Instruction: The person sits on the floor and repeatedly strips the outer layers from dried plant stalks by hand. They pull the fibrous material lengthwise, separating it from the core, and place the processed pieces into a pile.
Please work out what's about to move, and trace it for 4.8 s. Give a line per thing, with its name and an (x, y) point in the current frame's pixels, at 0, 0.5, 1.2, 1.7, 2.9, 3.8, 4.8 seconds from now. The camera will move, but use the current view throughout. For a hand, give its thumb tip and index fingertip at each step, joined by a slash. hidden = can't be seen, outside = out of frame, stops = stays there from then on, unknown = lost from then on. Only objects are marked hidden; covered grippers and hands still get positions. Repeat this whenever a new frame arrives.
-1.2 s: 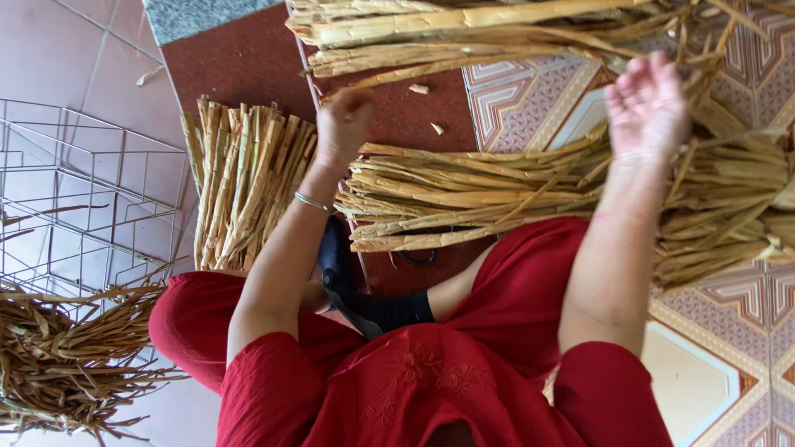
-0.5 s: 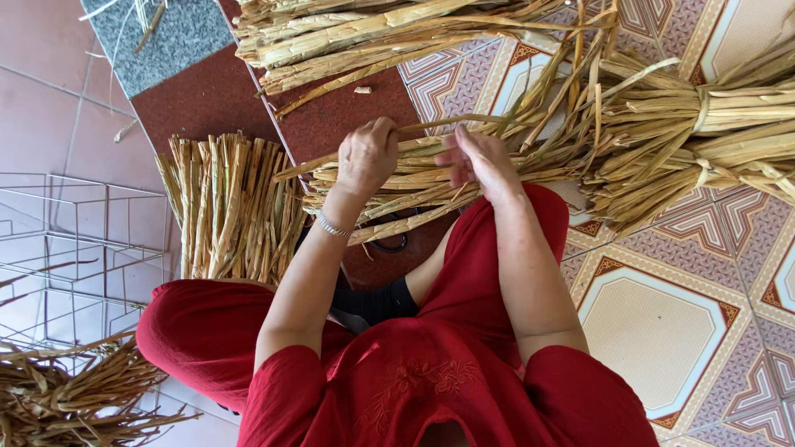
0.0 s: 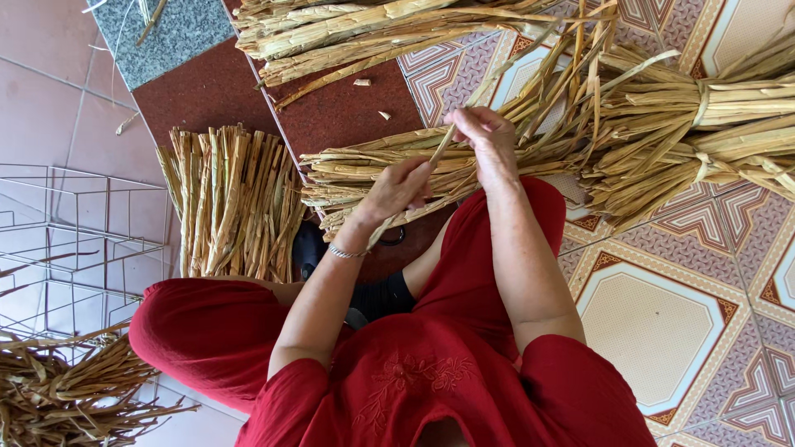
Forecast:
long dried plant stalk: (452, 132) (482, 137) (482, 185) (475, 198) (417, 42) hidden hidden
long dried plant stalk: hidden hidden hidden hidden hidden (470, 89) (475, 117)
left hand: (426, 166)/(434, 167) (477, 145)/(476, 169) (454, 228)/(457, 247) (422, 272)/(431, 290) (248, 98)/(254, 104) (410, 119)/(404, 113) (465, 133)/(473, 150)
right hand: (458, 113)/(455, 116) (495, 102)/(486, 105) (536, 93)/(523, 103) (531, 97)/(529, 112) outside (500, 76)/(487, 96) (483, 89)/(475, 97)

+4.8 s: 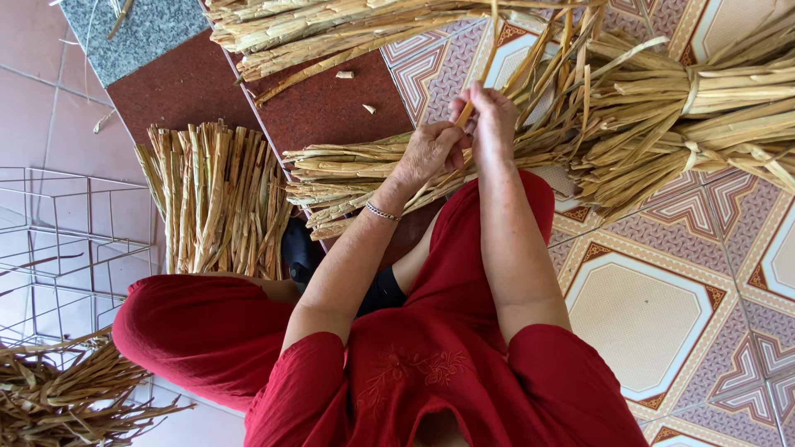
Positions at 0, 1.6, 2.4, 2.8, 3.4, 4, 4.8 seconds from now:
long dried plant stalk: (467, 112) (457, 162) (364, 23) hidden hidden hidden hidden
long dried plant stalk: hidden hidden hidden hidden (438, 123) (450, 81) (468, 87)
left hand: (457, 129)/(466, 145) (375, 263)/(381, 247) (259, 76)/(239, 55) (400, 133)/(397, 124) (398, 146)/(397, 138) (447, 103)/(454, 111) (462, 104)/(471, 111)

